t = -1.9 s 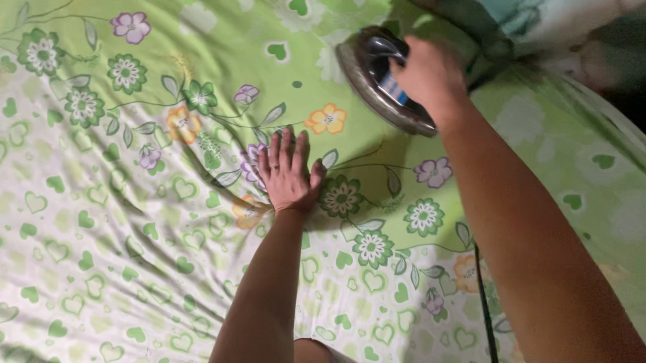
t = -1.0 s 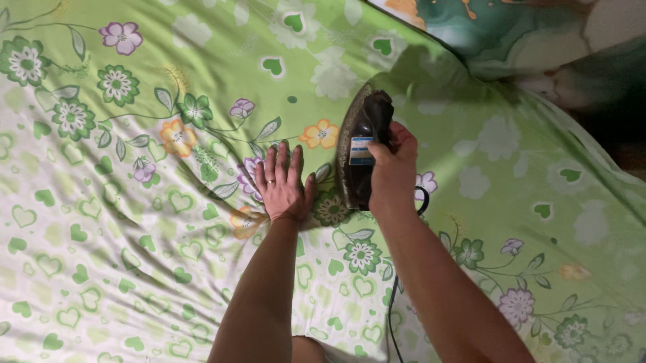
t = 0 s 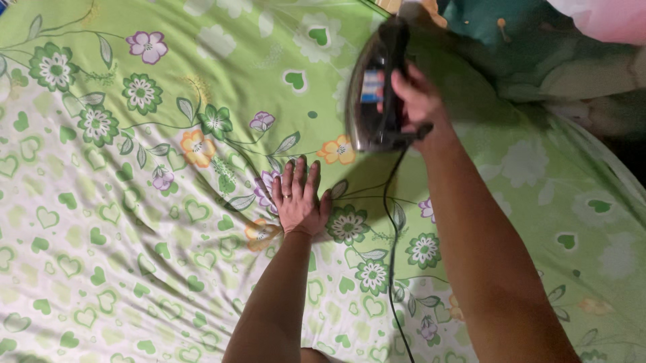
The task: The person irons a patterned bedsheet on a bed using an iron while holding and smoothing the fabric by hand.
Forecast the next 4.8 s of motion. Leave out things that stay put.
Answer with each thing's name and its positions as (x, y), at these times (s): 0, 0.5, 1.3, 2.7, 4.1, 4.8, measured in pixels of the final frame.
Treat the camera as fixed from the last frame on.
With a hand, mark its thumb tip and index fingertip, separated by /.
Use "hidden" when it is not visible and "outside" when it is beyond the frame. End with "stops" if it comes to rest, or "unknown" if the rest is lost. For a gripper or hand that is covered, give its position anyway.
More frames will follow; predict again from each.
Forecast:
black corded clothes iron: (380, 87) (382, 107) (361, 68) (377, 90) (372, 59) (371, 57)
right hand: (395, 77)/(388, 69) (397, 84)/(388, 89) (371, 30)/(362, 40) (384, 54)/(380, 67) (372, 13)/(365, 30) (371, 13)/(364, 31)

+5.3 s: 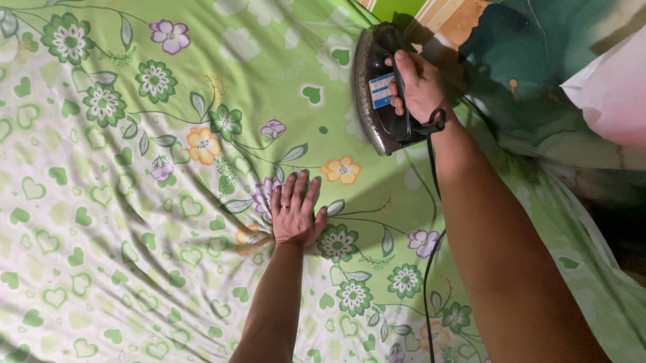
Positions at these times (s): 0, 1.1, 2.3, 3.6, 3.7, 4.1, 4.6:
black corded clothes iron: (389, 90) (391, 95) (371, 58) (448, 156) (433, 150) (366, 73) (381, 86)
left hand: (322, 210)/(315, 180) (319, 208)/(313, 179) (318, 202)/(311, 172) (315, 204)/(307, 173) (314, 203)/(306, 172) (313, 204)/(306, 174) (309, 199)/(302, 168)
right hand: (400, 53)/(388, 67) (402, 58)/(392, 71) (376, 14)/(369, 32) (475, 132)/(455, 140) (455, 126)/(436, 135) (376, 29)/(366, 47) (387, 46)/(376, 64)

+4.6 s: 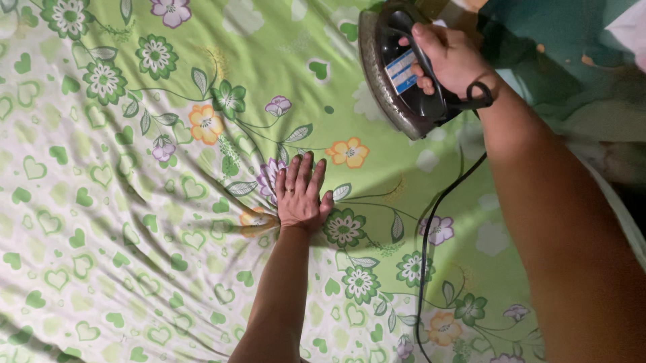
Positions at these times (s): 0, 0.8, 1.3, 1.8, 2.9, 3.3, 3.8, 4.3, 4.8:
black corded clothes iron: (407, 71) (420, 60) (467, 112) (401, 42) (387, 76) (404, 184) (366, 75) (385, 120) (390, 107)
right hand: (415, 25)/(401, 47) (431, 6)/(417, 31) (487, 75)/(466, 91) outside/(394, 13) (401, 27)/(384, 50) (419, 167)/(401, 174) (374, 29)/(362, 53) (402, 88)/(389, 101) (408, 70)/(394, 88)

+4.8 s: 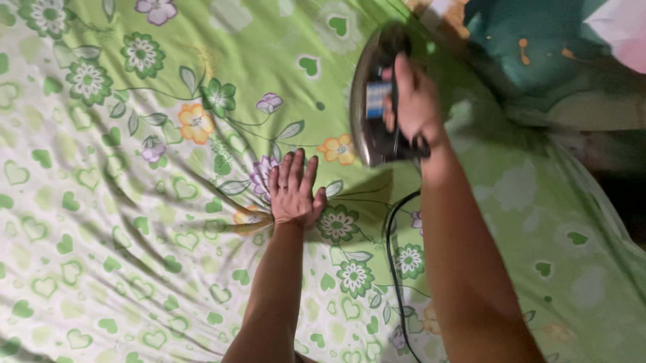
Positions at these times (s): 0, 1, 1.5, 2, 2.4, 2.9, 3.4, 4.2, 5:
black corded clothes iron: (385, 98) (394, 137) (384, 94) (383, 128) (368, 116) (372, 139) (379, 79) (448, 126) (369, 66)
right hand: (402, 61)/(388, 79) (413, 107)/(397, 123) (400, 55)/(387, 74) (402, 96)/(386, 113) (379, 82)/(368, 98) (385, 108)/(371, 123) (393, 36)/(383, 57) (481, 87)/(459, 107) (377, 11)/(369, 39)

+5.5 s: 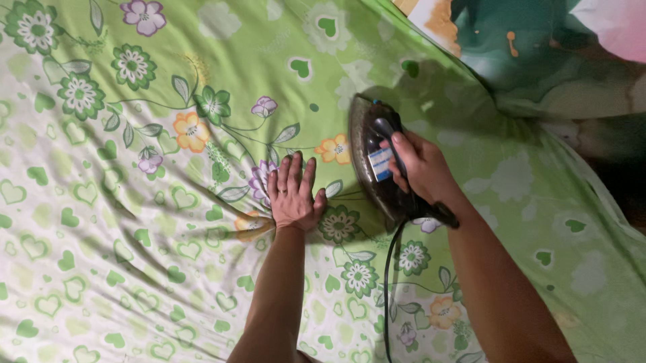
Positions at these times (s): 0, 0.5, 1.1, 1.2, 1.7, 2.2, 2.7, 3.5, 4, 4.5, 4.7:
black corded clothes iron: (387, 162) (386, 108) (463, 143) (437, 143) (400, 142) (494, 182) (413, 137) (552, 203) (401, 221) (495, 263) (546, 317)
left hand: (321, 192)/(311, 160) (318, 191)/(307, 160) (318, 190)/(304, 159) (316, 189)/(303, 157) (315, 188)/(302, 158) (315, 188)/(301, 157) (314, 186)/(301, 155) (308, 184)/(295, 153) (308, 184)/(295, 154) (303, 180)/(291, 152) (304, 179)/(292, 151)
right hand: (396, 135)/(385, 149) (393, 73)/(386, 92) (497, 106)/(475, 123) (463, 113)/(445, 132) (412, 112)/(403, 130) (534, 159)/(512, 175) (428, 101)/(415, 120) (611, 185)/(578, 200) (425, 195)/(409, 206) (536, 249)/(514, 258) (593, 307)/(565, 310)

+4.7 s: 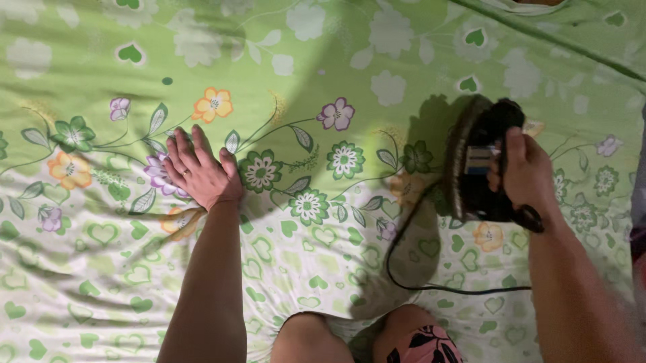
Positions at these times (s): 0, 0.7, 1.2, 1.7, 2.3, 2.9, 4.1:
black corded clothes iron: (483, 159) (319, 144) (449, 154) (472, 153) (472, 153) (483, 136) (425, 172)
left hand: (223, 148)/(195, 127) (218, 146)/(188, 123) (219, 143)/(190, 121) (216, 138)/(186, 120) (362, 160)/(349, 127) (358, 160)/(347, 127) (355, 158)/(344, 125)
right hand: (513, 129)/(497, 145) (312, 125)/(329, 111) (458, 139)/(465, 146) (488, 133)/(492, 143) (485, 133)/(488, 141) (492, 106)/(491, 115) (422, 159)/(427, 149)

